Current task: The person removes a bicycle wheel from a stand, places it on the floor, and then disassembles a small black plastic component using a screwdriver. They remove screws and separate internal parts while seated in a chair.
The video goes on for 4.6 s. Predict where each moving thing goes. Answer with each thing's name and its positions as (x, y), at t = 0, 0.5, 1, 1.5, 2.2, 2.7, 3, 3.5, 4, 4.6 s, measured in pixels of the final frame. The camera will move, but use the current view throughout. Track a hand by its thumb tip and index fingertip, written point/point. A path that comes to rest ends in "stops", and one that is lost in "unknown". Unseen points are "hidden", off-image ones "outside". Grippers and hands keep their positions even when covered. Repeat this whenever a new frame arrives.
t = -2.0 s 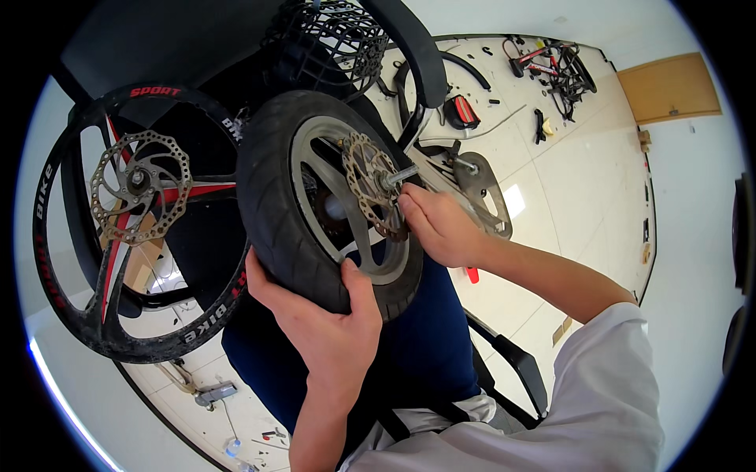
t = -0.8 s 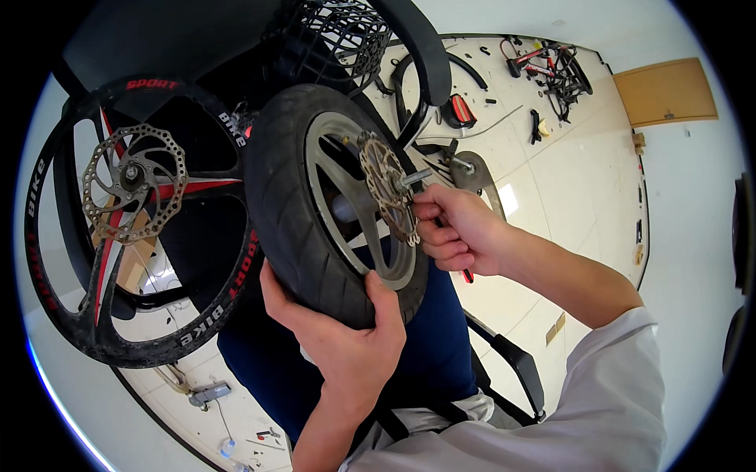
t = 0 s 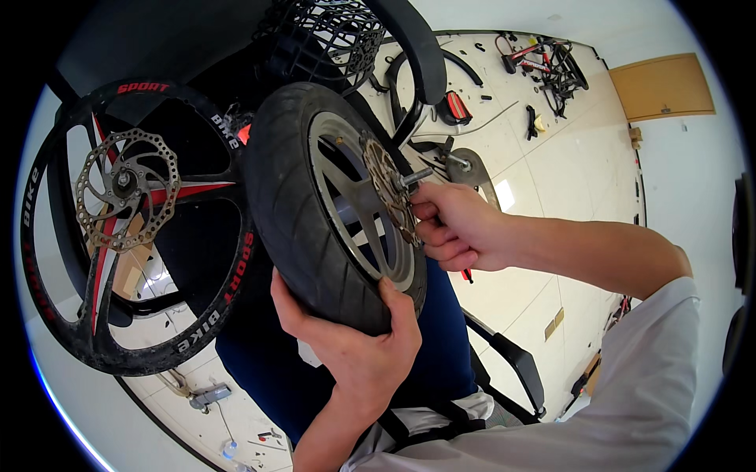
small wheel with black tire and brake disc: (336, 207) (339, 206) (331, 203) (327, 203) (320, 233) (319, 236) (322, 236) (337, 224) (345, 216) (345, 207)
black hex key: (417, 208) (414, 203) (411, 198) (408, 194) (436, 242) (428, 250) (433, 252) (447, 246) (445, 242) hidden
right hand: (414, 200)/(445, 213) (416, 200)/(428, 228) (405, 209)/(415, 212) (408, 188)/(414, 204) (408, 213)/(425, 238) (395, 221)/(405, 245) (403, 219)/(411, 247) (414, 209)/(425, 230) (421, 204)/(433, 248) (406, 195)/(416, 230)

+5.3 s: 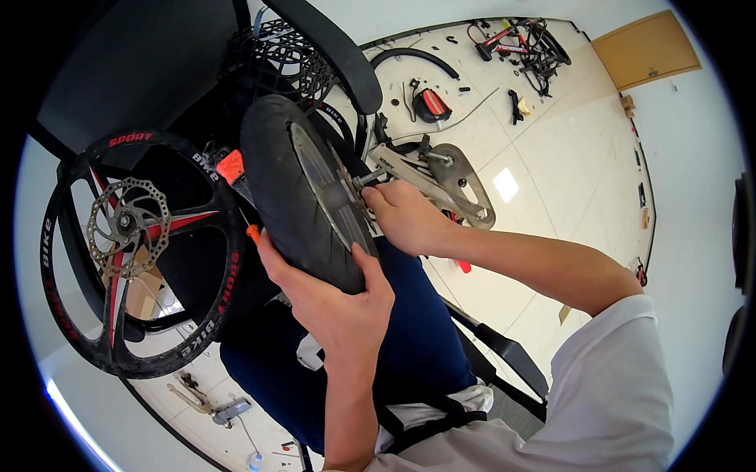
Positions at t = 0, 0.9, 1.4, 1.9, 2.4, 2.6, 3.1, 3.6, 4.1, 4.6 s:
small wheel with black tire and brake disc: (310, 195) (316, 187) (330, 173) (329, 169) (327, 168) (323, 171) (323, 185) (342, 169) (307, 202) (314, 200)
left hand: (357, 250)/(263, 228) (357, 239)/(267, 211) (393, 210)/(352, 189) (386, 209)/(356, 189) (379, 208)/(359, 196) (376, 212)/(356, 196) (364, 219)/(354, 214) (385, 211)/(378, 205) (338, 231)/(328, 229) (346, 228)/(336, 230)
right hand: (366, 188)/(379, 215) (367, 188)/(371, 215) (376, 160)/(398, 191) (377, 167)/(384, 179) (376, 158)/(386, 166) (374, 159)/(381, 166) (368, 172)/(374, 167) (390, 167)/(390, 199) (354, 188)/(353, 180) (358, 186)/(357, 189)

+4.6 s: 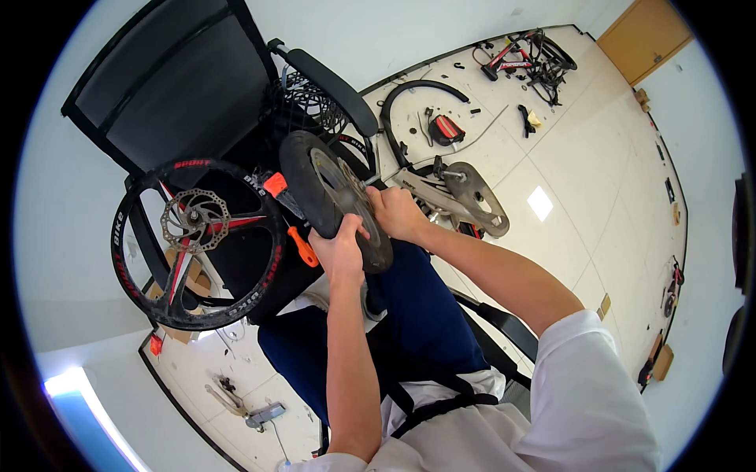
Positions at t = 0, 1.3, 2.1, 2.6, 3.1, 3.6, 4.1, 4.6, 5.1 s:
small wheel with black tire and brake disc: (333, 198) (345, 196) (391, 197) (462, 209) (418, 216) (416, 189) (397, 203) stops
black hex key: hidden (396, 170) (502, 308) (494, 284) (488, 317) (490, 311) (486, 311) (477, 292) (462, 273)
left hand: (356, 216)/(349, 219) (362, 220)/(358, 219) (372, 238)/(359, 208) (474, 235)/(471, 238) (439, 220)/(432, 223) (430, 195)/(425, 195) (404, 221)/(394, 217) (423, 222)/(418, 220) (463, 252)/(459, 248)
right hand: (369, 193)/(371, 197) (397, 163)/(411, 186) (499, 306)/(499, 321) (492, 283)/(495, 296) (485, 316)/(488, 327) (487, 311)/(490, 323) (482, 311)/(487, 322) (472, 294)/(477, 303) (459, 273)/(465, 285)

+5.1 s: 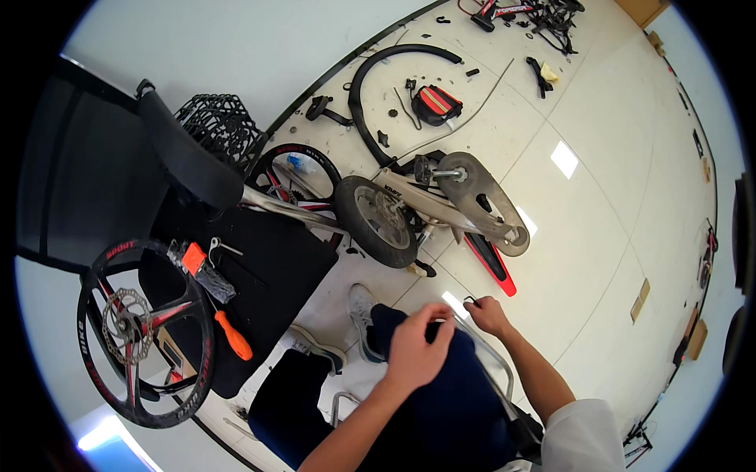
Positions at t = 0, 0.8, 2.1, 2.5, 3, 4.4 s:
beige bike frame with chain guard: (463, 205) (463, 205) (461, 201) (462, 184) (456, 135) (457, 127)
left hand: (450, 321)/(447, 310) (480, 347)/(478, 335) (505, 335)/(502, 326) (496, 339)/(496, 327) stops
right hand: (466, 304)/(476, 314) (490, 286)/(499, 288) (532, 238)/(533, 242) (526, 218)/(531, 225) (500, 114)/(507, 129) (492, 89)/(496, 102)

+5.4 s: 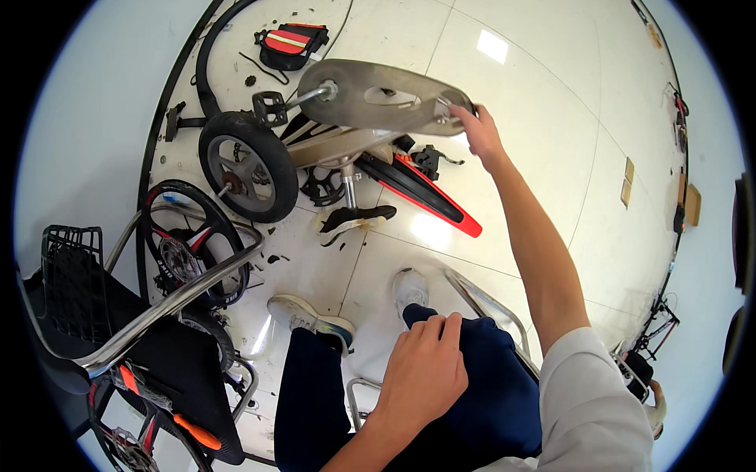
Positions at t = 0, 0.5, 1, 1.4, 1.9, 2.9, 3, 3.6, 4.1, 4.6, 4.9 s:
beige bike frame with chain guard: (369, 112) (375, 133) stops
black brake lever and shifter unit: (429, 160) (451, 166) (469, 171) (482, 174) (466, 335) outside outside outside outside stops
left hand: (450, 353)/(455, 321) (453, 353)/(454, 323) (436, 372)/(430, 342) (434, 380)/(432, 353) (433, 460)/(386, 423) outside outside unknown
right hand: (457, 106)/(462, 112) (481, 238)/(486, 240) (419, 159)/(429, 148) (475, 179)/(484, 188) (474, 377)/(492, 311) unknown

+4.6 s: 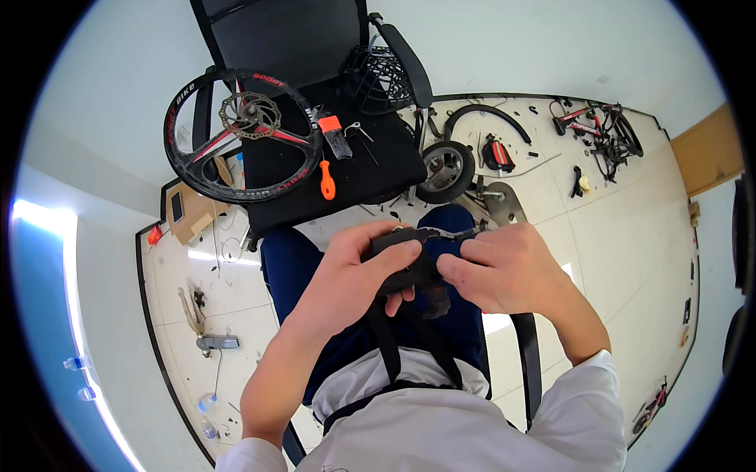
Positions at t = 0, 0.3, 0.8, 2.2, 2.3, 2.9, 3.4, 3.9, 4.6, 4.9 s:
black brake lever and shifter unit: (405, 262) (406, 261) (411, 267) (377, 248) (379, 248) (364, 242) (335, 233) (336, 227) (291, 201) (281, 201)
black hex key: hidden hidden hidden (416, 246) (418, 245) (419, 235) (390, 186) hidden hidden hidden
thin black hex key: (369, 151) (369, 151) (369, 151) (369, 151) (369, 151) (369, 151) (369, 151) (369, 151) (362, 148) (351, 137)
left hand: (415, 243)/(424, 247) (417, 243)/(422, 252) (420, 243)/(428, 257) (361, 221)/(388, 222) (364, 221)/(390, 223) (365, 230)/(364, 223) (333, 223)/(328, 224) (337, 220)/(331, 220) (275, 187)/(283, 181) (263, 181)/(277, 177)
right hand: (459, 271)/(450, 266) (460, 273)/(447, 265) (460, 279)/(452, 277) (424, 255)/(421, 239) (425, 253)/(423, 238) (421, 241)/(416, 249) (387, 191)/(389, 192) (367, 160)/(376, 154) (373, 141)/(361, 151) (366, 132)/(364, 155)

